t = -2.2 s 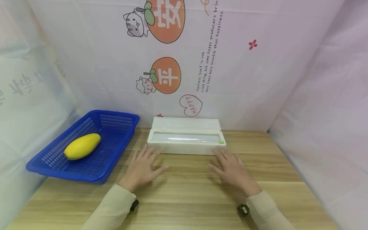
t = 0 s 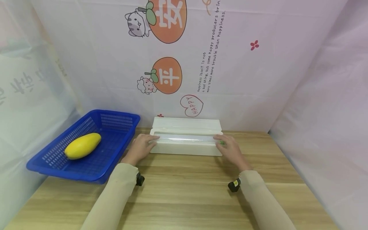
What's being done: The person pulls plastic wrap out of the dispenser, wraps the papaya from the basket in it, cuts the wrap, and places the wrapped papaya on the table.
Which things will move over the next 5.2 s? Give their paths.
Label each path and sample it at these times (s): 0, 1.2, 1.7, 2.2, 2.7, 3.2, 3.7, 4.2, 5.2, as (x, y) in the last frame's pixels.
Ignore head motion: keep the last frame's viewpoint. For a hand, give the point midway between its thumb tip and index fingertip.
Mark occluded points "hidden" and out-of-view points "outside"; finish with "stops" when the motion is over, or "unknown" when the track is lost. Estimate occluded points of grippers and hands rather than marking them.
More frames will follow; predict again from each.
clear plastic wrap: (187, 139) (187, 137) (186, 135) (187, 134) (187, 132) (187, 129) (188, 127) (188, 125) (189, 121)
left hand: (161, 140) (161, 134) (160, 131) (160, 127) (160, 122) (158, 117) (158, 113) (158, 110) (155, 103)
right hand: (218, 140) (219, 138) (220, 135) (222, 133) (223, 129) (226, 125) (228, 121) (229, 118) (233, 111)

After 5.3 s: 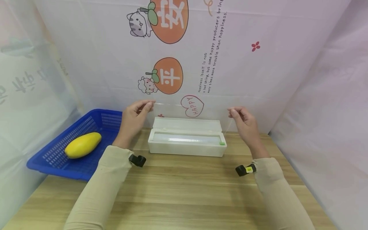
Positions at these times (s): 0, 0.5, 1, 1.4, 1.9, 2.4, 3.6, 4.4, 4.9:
clear plastic wrap: (190, 121) (190, 119) (190, 116) (190, 114) (191, 111) (191, 108) (192, 116) (192, 127) (192, 138)
left hand: (156, 102) (155, 98) (154, 93) (154, 89) (153, 84) (152, 79) (150, 96) (151, 111) (154, 126)
right hand: (235, 111) (236, 107) (238, 103) (240, 99) (243, 95) (244, 91) (250, 106) (247, 119) (242, 133)

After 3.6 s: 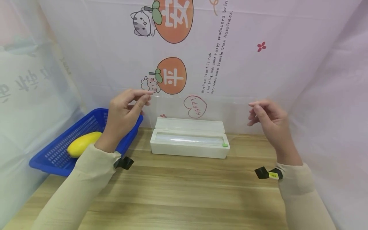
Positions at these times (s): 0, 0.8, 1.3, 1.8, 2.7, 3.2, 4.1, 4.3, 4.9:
clear plastic wrap: (197, 117) (196, 128) (196, 140) (195, 157) (192, 174) (190, 181) (190, 185) stops
left hand: (154, 96) (155, 112) (158, 127) (156, 148) (154, 185) (155, 203) stops
right hand: (256, 108) (253, 121) (248, 135) (246, 154) (240, 189) (235, 208) (228, 197) (227, 199) (227, 203)

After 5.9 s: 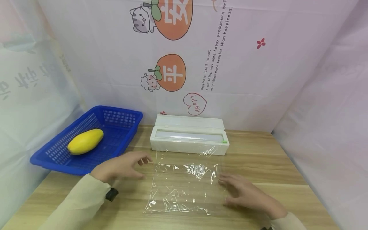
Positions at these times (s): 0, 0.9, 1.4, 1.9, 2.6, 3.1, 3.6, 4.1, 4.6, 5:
yellow papaya: (86, 142) (86, 142) (86, 142) (87, 142) (89, 139) (91, 128) (94, 124) (107, 121) (127, 123) (147, 134)
left hand: (152, 169) (110, 131) (98, 129) (90, 137) (92, 135) (92, 124) (95, 119) (108, 116) (127, 120) (149, 132)

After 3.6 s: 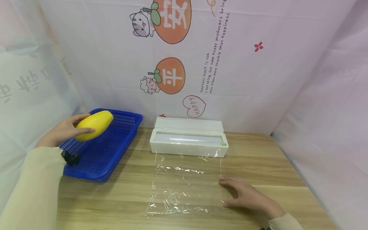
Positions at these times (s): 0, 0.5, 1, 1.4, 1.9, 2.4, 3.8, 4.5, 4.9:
yellow papaya: (94, 126) (107, 123) (127, 125) (146, 136) (169, 157) (185, 174) (196, 183) (197, 188) (196, 180)
left hand: (95, 121) (108, 119) (127, 123) (148, 134) (171, 156) (188, 172) (198, 180) (196, 182) (195, 177)

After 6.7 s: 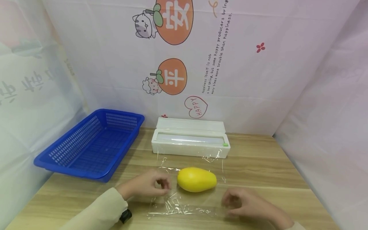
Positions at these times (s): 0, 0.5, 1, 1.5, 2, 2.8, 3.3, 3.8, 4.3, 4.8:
clear plastic wrap: (189, 184) (190, 185) (190, 184) (191, 176) (193, 173) (193, 171) (193, 168) (192, 166) stops
yellow papaya: (197, 180) (197, 180) (197, 180) (197, 180) (197, 180) (197, 178) (196, 172) (196, 168) stops
left hand: (172, 191) (168, 215) (166, 212) (169, 195) (174, 180) (180, 169) (180, 164) (182, 159) (183, 160) (187, 161)
right hand: (228, 208) (229, 219) (231, 216) (233, 197) (232, 185) (221, 174) (217, 170) (216, 168) (223, 160) (210, 170)

